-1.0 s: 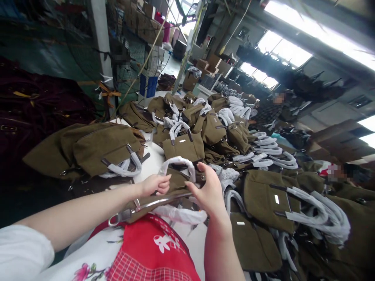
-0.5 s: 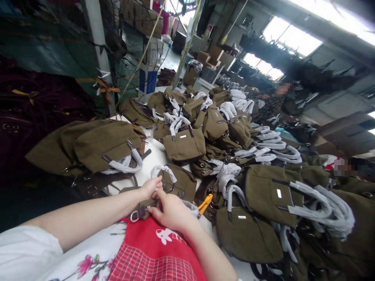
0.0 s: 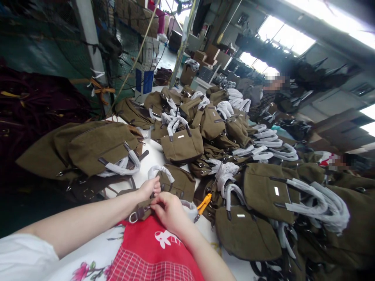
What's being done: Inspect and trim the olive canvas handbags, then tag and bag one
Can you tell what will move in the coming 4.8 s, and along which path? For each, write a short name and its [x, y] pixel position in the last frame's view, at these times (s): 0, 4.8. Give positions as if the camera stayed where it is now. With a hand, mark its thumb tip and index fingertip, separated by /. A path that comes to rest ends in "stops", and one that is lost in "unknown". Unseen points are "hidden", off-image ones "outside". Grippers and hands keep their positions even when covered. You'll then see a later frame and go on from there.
olive canvas handbag with wrapped handles: [151, 206] [96, 132]
stack of olive canvas handbags: [91, 148] [83, 151]
orange air blow gun: [204, 204] [209, 198]
left hand: [160, 175]/[153, 187] [87, 104]/[82, 106]
right hand: [155, 206]/[153, 208] [201, 198]/[201, 200]

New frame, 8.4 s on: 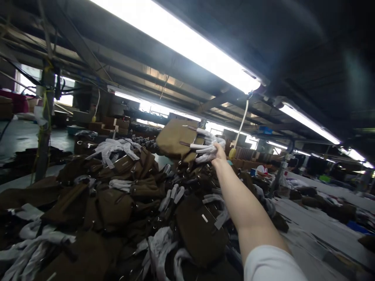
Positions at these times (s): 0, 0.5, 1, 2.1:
right hand: [214, 143]/[210, 146] [170, 237]/[173, 236] outside/[102, 264] outside

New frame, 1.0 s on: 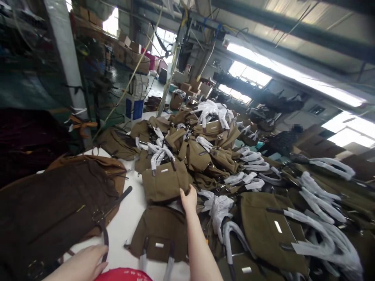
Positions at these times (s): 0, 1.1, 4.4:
olive canvas handbag with wrapped handles: [160, 233] [156, 230] [162, 196]
left hand: [100, 263]/[107, 253] [118, 259]/[123, 234] [155, 197]/[156, 190]
right hand: [183, 190]/[189, 186] [160, 270]/[161, 271] [183, 254]/[179, 251]

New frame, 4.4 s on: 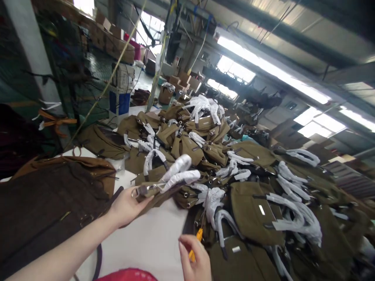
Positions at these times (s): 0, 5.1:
orange air blow gun: [197, 240] [209, 245]
right hand: [183, 248]/[179, 245] [215, 247]/[196, 254]

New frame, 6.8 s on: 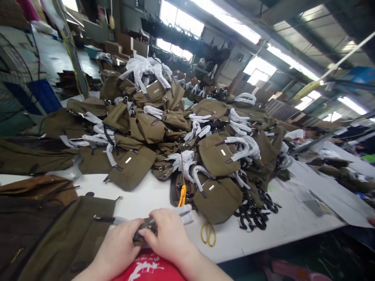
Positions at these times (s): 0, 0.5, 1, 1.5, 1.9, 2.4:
olive canvas handbag with wrapped handles: [146, 230] [145, 236] [144, 239] [132, 238] [132, 240] [140, 235]
left hand: [135, 237]/[143, 228] [143, 237]/[144, 231] [123, 252]/[136, 235] unknown
right hand: [146, 229]/[153, 222] [155, 235]/[151, 231] [162, 239]/[159, 236] [173, 224]/[170, 224] [143, 237]/[150, 238] [152, 241]/[155, 236]

